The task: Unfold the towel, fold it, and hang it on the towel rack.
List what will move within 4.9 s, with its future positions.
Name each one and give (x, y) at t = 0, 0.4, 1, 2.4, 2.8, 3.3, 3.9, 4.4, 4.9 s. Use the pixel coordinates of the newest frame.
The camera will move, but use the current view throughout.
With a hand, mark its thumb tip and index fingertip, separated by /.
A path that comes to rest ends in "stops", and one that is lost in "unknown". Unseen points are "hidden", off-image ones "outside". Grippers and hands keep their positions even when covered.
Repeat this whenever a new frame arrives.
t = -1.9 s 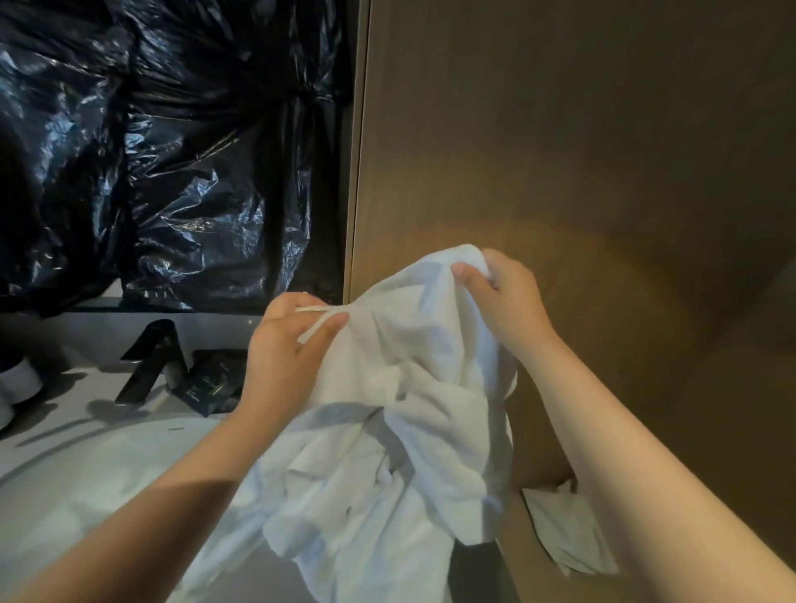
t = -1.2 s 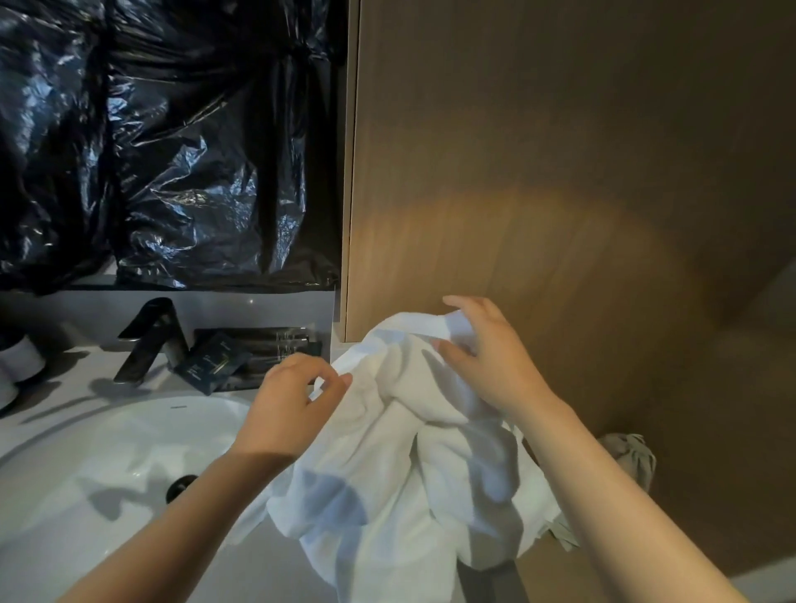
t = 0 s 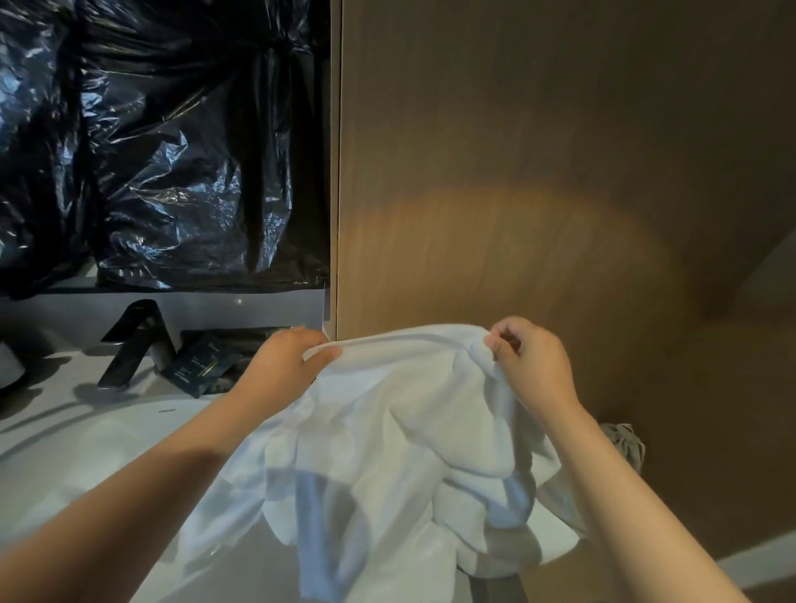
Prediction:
white towel: (404, 454) (384, 443) (384, 441) (465, 198) (470, 232) (455, 254) (483, 240) (512, 269) (513, 255)
left hand: (337, 345)/(332, 354) (347, 321)/(339, 338) (341, 288)/(343, 301) outside (487, 28)/outside outside/(404, 2) (416, 62)/(403, 69) (561, 26)/(558, 59) outside
right hand: (490, 334)/(489, 346) (423, 345)/(422, 316) (411, 329)/(410, 339) (572, 23)/(572, 72) outside/(551, 41) (545, 147)/(594, 196) (636, 23)/(634, 68) outside/(612, 39) (643, 101)/(702, 153)

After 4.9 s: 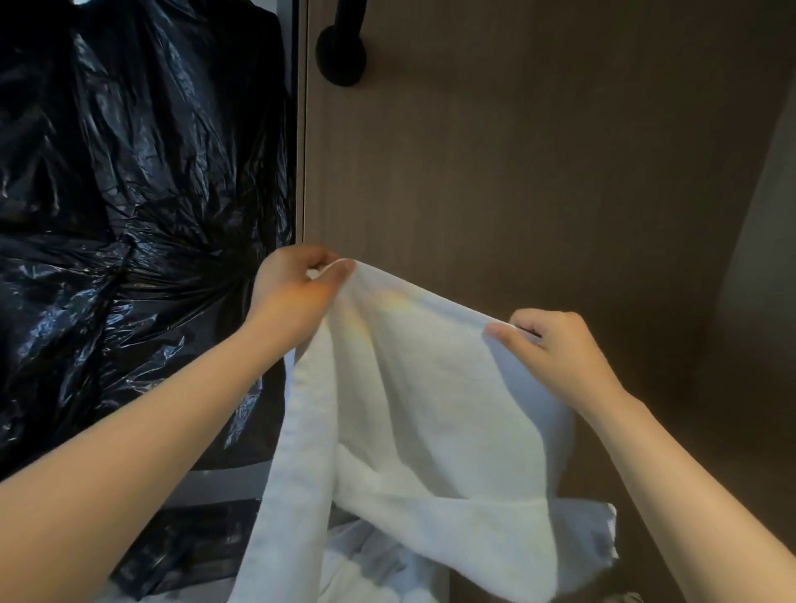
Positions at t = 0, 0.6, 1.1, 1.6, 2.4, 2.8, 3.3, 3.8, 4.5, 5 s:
white towel: (417, 435) (435, 450) (410, 447) (397, 436) (385, 550) (366, 588) (361, 600) outside outside (348, 523)
left hand: (347, 257)/(346, 279) (364, 282)/(354, 253) (380, 282)/(379, 300) (347, 286)/(331, 308) (369, 437)/(328, 411) (332, 473)/(337, 465) (345, 482)/(368, 475) (366, 494)/(395, 491) (365, 495)/(381, 504) (325, 355)/(333, 373)
right hand: (488, 324)/(533, 355) (471, 297)/(487, 323) (458, 314)/(497, 343) (506, 316)/(499, 323) (455, 446)/(444, 454) (419, 512)/(415, 491) (409, 482)/(411, 496) (394, 489)/(395, 503) (388, 493)/(405, 518) (441, 437)/(462, 470)

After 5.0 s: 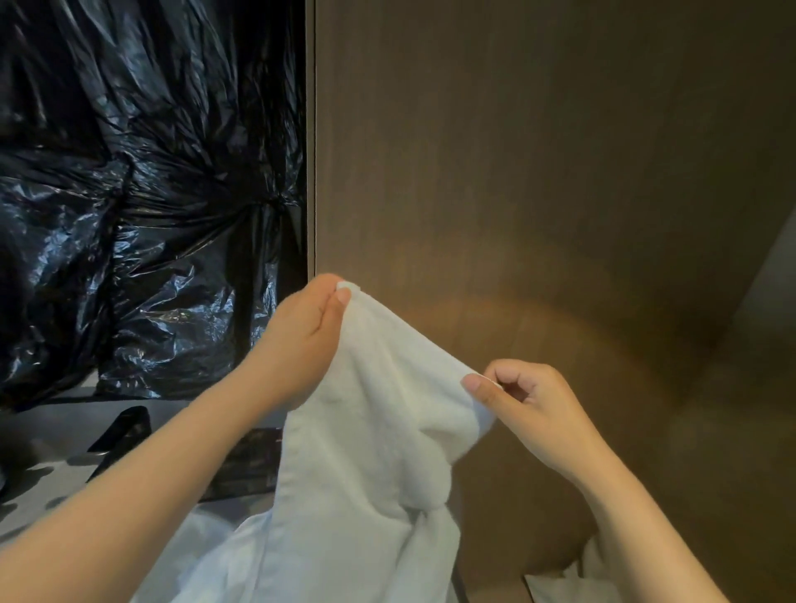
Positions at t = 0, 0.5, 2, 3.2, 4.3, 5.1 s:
white towel: (367, 454) (358, 396) (430, 322) (433, 375) (460, 382) (524, 348)
left hand: (341, 284)/(350, 305) (306, 202)/(308, 215) (339, 134)/(337, 164) (437, 281)/(439, 280) (490, 298)/(451, 328) (426, 309)/(388, 330)
right hand: (466, 374)/(485, 408) (517, 333)/(532, 373) (598, 210)/(603, 210) (484, 265)/(480, 293) (527, 218)/(510, 244) (661, 134)/(636, 171)

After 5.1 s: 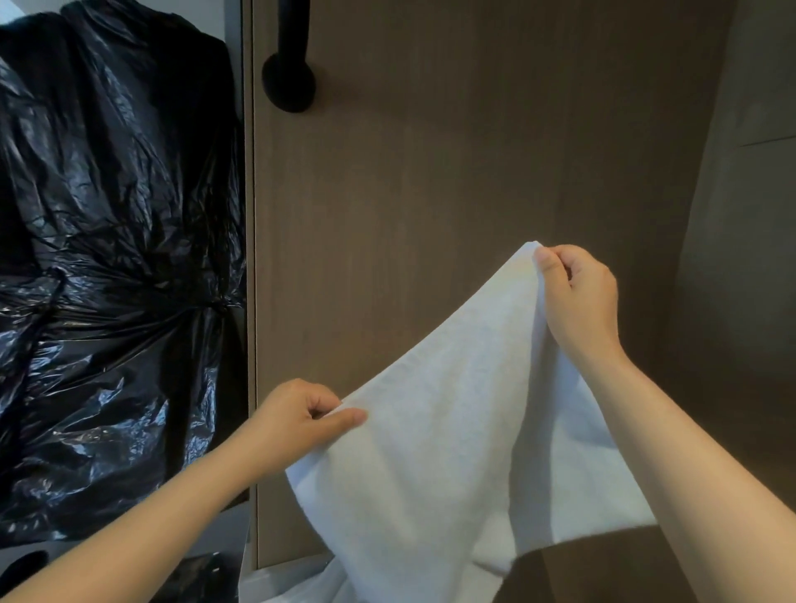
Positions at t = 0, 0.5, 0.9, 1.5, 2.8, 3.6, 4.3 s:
white towel: (460, 441) (473, 408) (439, 386) (432, 414) (389, 488) (400, 495) (443, 469)
left hand: (364, 410)/(329, 433) (333, 333)/(313, 368) (317, 260)/(311, 258) (305, 272)/(300, 262) (338, 406)/(339, 410) (369, 394)/(376, 390) (385, 424)/(364, 447)
right hand: (544, 247)/(532, 274) (579, 224)/(573, 253) (593, 228)/(581, 249) (587, 276)/(581, 292) (415, 359)/(425, 394) (413, 349)/(427, 385) (478, 296)/(486, 334)

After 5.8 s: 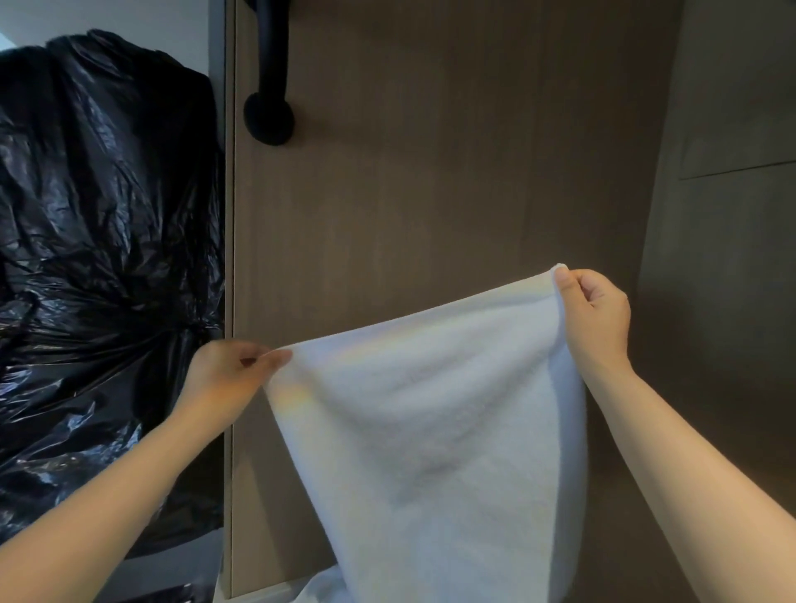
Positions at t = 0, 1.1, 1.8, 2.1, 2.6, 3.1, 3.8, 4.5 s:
white towel: (442, 448) (411, 445) (395, 456) (394, 508) (388, 543) outside outside outside
left hand: (286, 349)/(281, 366) (274, 311)/(270, 317) (258, 330)/(265, 330) (268, 380)/(273, 382) (305, 414)/(313, 412) (321, 507)/(331, 496) (336, 552)/(354, 540) (338, 558)/(363, 543)
right hand: (563, 266)/(555, 299) (571, 300)/(560, 328) (552, 315)/(551, 350) (524, 367)/(523, 388) (490, 409)/(482, 434) (411, 511)/(411, 531) (370, 551)/(358, 524) (366, 550)/(378, 555)

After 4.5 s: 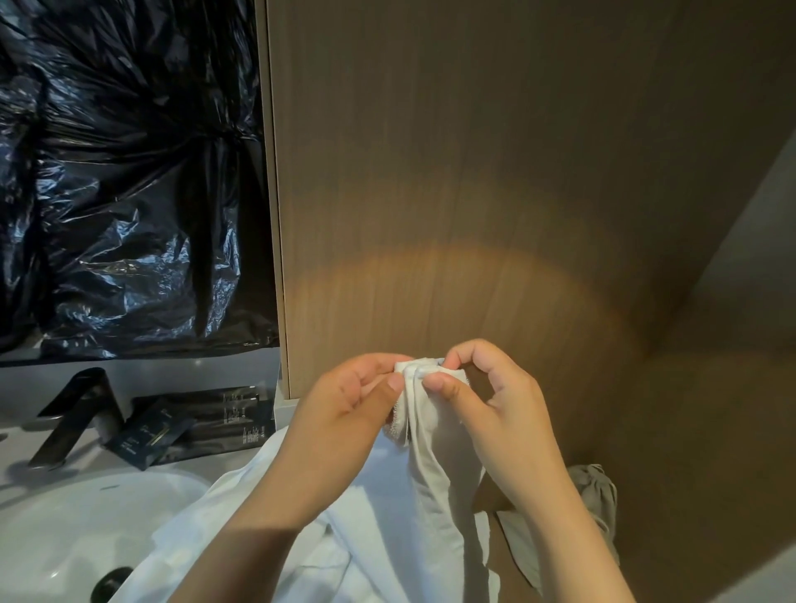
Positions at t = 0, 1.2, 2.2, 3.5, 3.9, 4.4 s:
white towel: (404, 497) (399, 456) (390, 279) (296, 385) (303, 509) (386, 546)
left hand: (400, 373)/(427, 363) (339, 324)/(346, 288) (327, 80)/(322, 18) (248, 267)/(259, 280) (324, 376)/(322, 391) (412, 429)/(407, 443)
right hand: (430, 370)/(441, 376) (476, 346)/(503, 381) (494, 113)/(536, 179) (363, 185)/(381, 233) (412, 344)/(415, 383) (490, 443)/(502, 477)

